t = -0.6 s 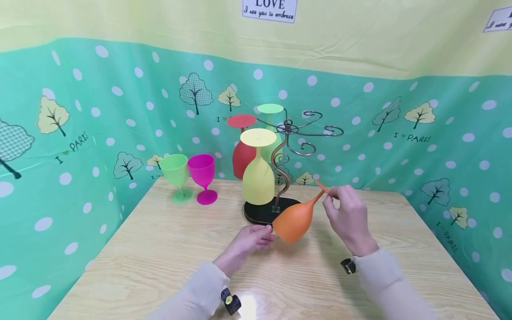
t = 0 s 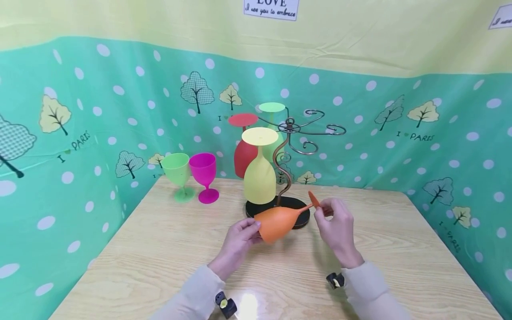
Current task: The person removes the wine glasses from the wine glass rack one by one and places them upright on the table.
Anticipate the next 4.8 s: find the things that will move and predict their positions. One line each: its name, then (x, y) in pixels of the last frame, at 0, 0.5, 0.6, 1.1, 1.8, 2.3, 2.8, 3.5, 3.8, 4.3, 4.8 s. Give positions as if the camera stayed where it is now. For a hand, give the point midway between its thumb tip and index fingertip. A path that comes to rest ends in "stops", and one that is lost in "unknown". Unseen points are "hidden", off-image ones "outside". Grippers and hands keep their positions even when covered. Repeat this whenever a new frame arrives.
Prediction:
orange plastic wine glass: (281, 220) (264, 222) (259, 222) (229, 214) (205, 203) (186, 193) (185, 193) (188, 196) (175, 187) stops
left hand: (259, 227) (245, 225) (240, 225) (213, 215) (186, 195) (174, 184) (177, 186) (182, 184) (189, 176) (221, 169) (239, 145)
right hand: (319, 209) (301, 216) (301, 214) (306, 210) (306, 215) stops

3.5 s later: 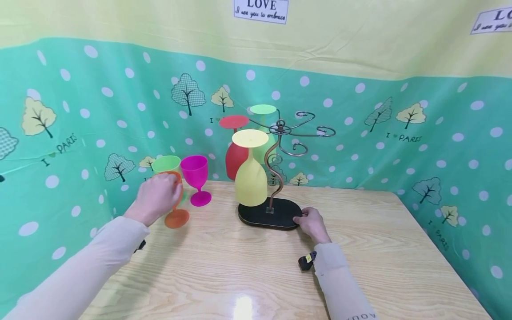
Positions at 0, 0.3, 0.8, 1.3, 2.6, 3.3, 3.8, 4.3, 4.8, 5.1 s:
orange plastic wine glass: (173, 198) (158, 189) stops
yellow plastic wine glass: (251, 176) (251, 176) (251, 176) (251, 176) (248, 180) (240, 175) (251, 172) (264, 183) (249, 195) (237, 208)
left hand: (173, 187) (180, 179) (212, 171) (229, 147) (242, 140) (236, 129) (249, 127) (253, 137) (223, 150) (202, 161)

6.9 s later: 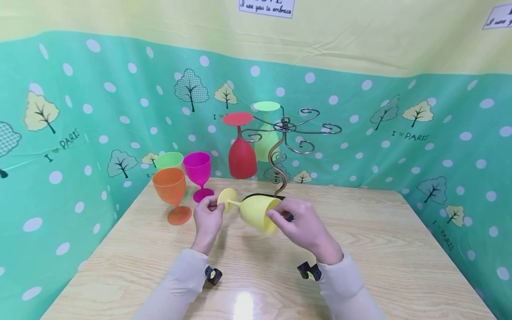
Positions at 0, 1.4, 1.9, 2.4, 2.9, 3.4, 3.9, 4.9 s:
yellow plastic wine glass: (255, 212) (295, 197) (315, 204) (331, 205) (342, 199) (359, 184) (364, 180) (371, 182)
left hand: (218, 202) (242, 210) (243, 209) (241, 210) stops
right hand: (268, 218) (296, 206) (316, 209) (334, 209) (346, 200) (361, 179) (368, 172) (375, 176)

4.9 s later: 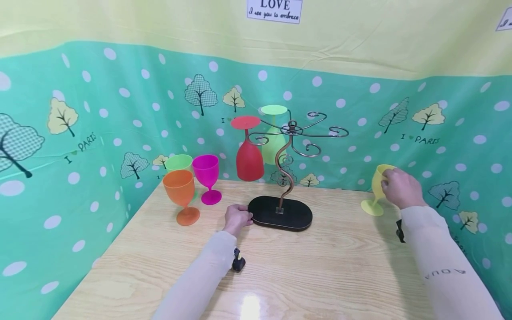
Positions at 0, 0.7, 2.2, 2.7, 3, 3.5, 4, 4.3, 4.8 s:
left hand: (247, 213) (246, 213) (247, 213) (247, 214) (245, 210) (227, 180) (216, 143) (233, 129) (240, 124)
right hand: (383, 179) (354, 183) (314, 211) (309, 217) stops

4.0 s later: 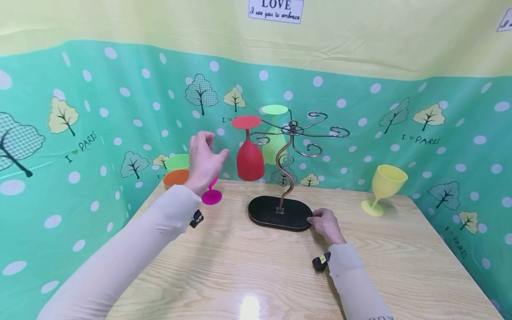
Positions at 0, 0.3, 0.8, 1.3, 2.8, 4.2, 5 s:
red plastic wine glass: (250, 156) (250, 156) (250, 158) (252, 161) (259, 162) (243, 201) (256, 224)
left hand: (217, 142) (234, 129) (241, 124) (244, 126) (256, 118) (216, 161) (226, 198)
right hand: (309, 219) (310, 219) (310, 218) (310, 216) (309, 216) (310, 217) (303, 209)

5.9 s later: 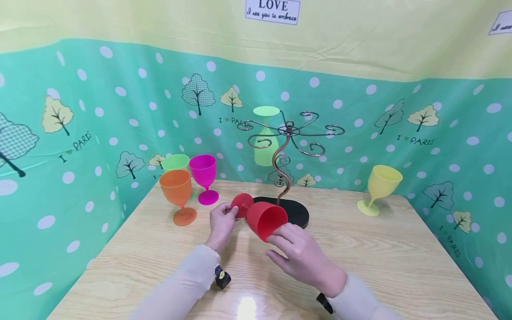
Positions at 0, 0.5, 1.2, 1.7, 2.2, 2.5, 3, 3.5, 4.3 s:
red plastic wine glass: (262, 217) (270, 214) (295, 203) (320, 200) (341, 191) (342, 187) (346, 185) stops
left hand: (234, 208) (241, 214) (248, 212) (242, 208) stops
right hand: (263, 250) (268, 237) (300, 219) (325, 208) (344, 194) (348, 186) (352, 181) stops

